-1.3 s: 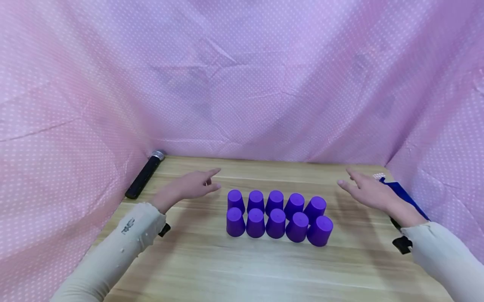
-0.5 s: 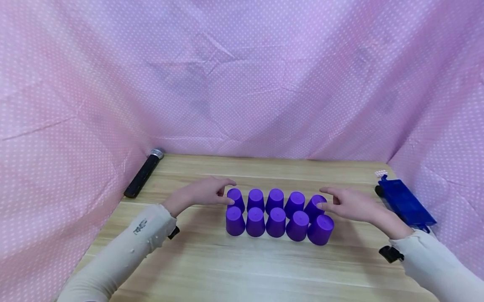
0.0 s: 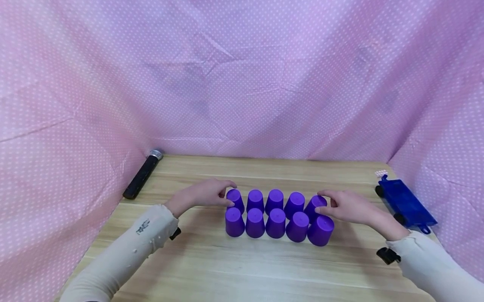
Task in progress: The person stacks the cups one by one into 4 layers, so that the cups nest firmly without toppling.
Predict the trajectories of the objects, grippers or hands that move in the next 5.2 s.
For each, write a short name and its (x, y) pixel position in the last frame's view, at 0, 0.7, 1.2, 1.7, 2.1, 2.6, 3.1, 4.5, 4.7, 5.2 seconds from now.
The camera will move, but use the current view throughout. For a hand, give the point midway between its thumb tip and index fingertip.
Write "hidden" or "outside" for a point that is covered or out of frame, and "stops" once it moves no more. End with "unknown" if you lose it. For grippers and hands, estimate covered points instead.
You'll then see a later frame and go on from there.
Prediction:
purple plastic cup: (235, 200) (234, 194) (244, 181) (262, 175) (270, 177) stops
purple plastic cup: (315, 207) (315, 207) (315, 207) (315, 206) (315, 206) (314, 206) (315, 206) (314, 207) (316, 204) (315, 187)
left hand: (233, 198) (232, 192) (243, 178) (261, 172) (271, 174) (274, 174) (274, 174) (254, 194) (253, 196) (254, 199)
right hand: (316, 205) (314, 205) (313, 204) (313, 205) (313, 206) (313, 207) (314, 207) (315, 206) (317, 204) (315, 184)

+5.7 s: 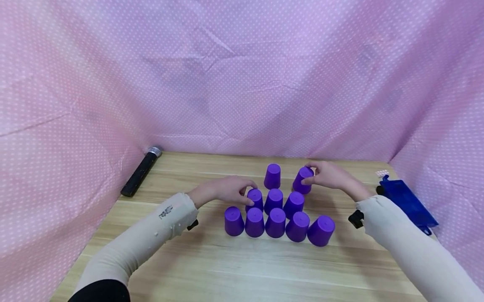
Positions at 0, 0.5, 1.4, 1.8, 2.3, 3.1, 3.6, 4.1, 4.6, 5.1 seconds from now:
purple plastic cup: (303, 180) (296, 179) (292, 179) stops
purple plastic cup: (255, 200) (255, 199) (255, 199) (255, 199) (255, 199) (253, 195) (251, 182) (252, 174) stops
left hand: (254, 198) (254, 199) (254, 200) (255, 199) (254, 200) (252, 192) (251, 178) (252, 170) stops
right hand: (302, 176) (295, 175) (291, 174) (289, 174) (289, 174) (294, 174) (303, 173) (296, 194) (293, 200) (293, 201)

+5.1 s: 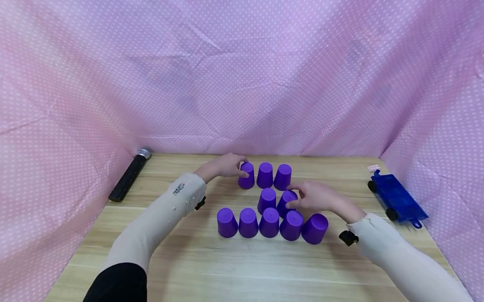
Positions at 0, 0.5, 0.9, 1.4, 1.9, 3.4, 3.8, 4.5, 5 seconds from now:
purple plastic cup: (287, 202) (287, 203) (287, 202) (287, 203) (287, 203) (299, 192) (304, 186) (302, 182) (301, 182)
left hand: (246, 172) (247, 172) (247, 173) (247, 173) (245, 169) (269, 198) stops
right hand: (286, 200) (285, 200) (285, 201) (285, 201) (284, 202) (298, 189) (303, 181) (300, 177) (299, 176)

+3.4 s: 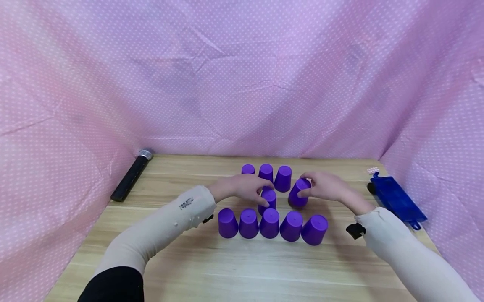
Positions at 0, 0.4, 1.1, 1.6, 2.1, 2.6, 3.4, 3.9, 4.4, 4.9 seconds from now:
purple plastic cup: (299, 193) (304, 187) (302, 183) stops
purple plastic cup: (268, 200) (267, 201) (268, 201) (268, 200) (268, 200) (269, 200) (267, 200) (261, 193) (256, 177) (252, 172)
left hand: (270, 198) (271, 200) (269, 199) (269, 199) (269, 200) (270, 200) (267, 198) (259, 190) (255, 174) (250, 169)
right hand: (298, 190) (303, 182) (300, 178) (299, 177) (300, 177) (299, 177) (301, 176) (314, 177) (314, 219) (315, 226)

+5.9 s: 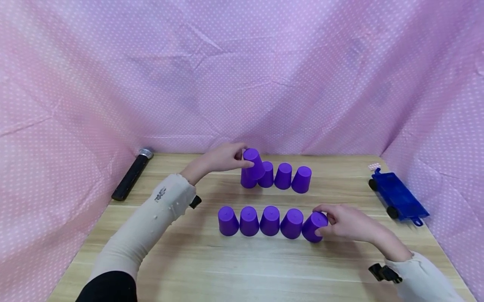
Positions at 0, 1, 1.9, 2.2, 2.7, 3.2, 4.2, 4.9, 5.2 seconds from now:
purple plastic cup: (315, 226) (315, 226) (315, 227) (316, 227) (315, 227) (316, 226) (316, 226) (320, 216) (317, 203)
left hand: (250, 160) (251, 154) (253, 153) (254, 153) (255, 153) (255, 153) (248, 152) (236, 178) (233, 191)
right hand: (314, 227) (315, 226) (314, 226) (314, 226) (314, 226) (314, 226) (314, 226) (319, 215) (317, 203)

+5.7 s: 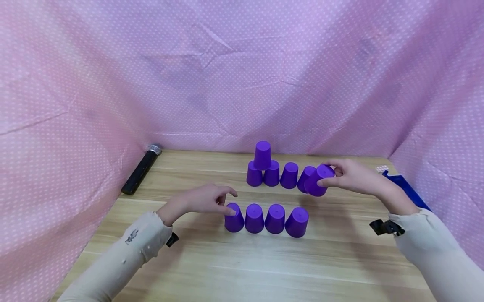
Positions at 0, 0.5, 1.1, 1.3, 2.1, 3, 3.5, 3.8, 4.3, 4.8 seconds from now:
purple plastic cup: (320, 180) (313, 166) (313, 160) (310, 159) (305, 159) stops
left hand: (234, 207) (233, 215) (231, 218) (232, 218) (231, 217) (232, 217) (232, 218) (232, 218) (231, 218) (229, 211)
right hand: (319, 178) (312, 161) (311, 155) (309, 155) (304, 153) (302, 154) (302, 156) (302, 155) (314, 152) (303, 203)

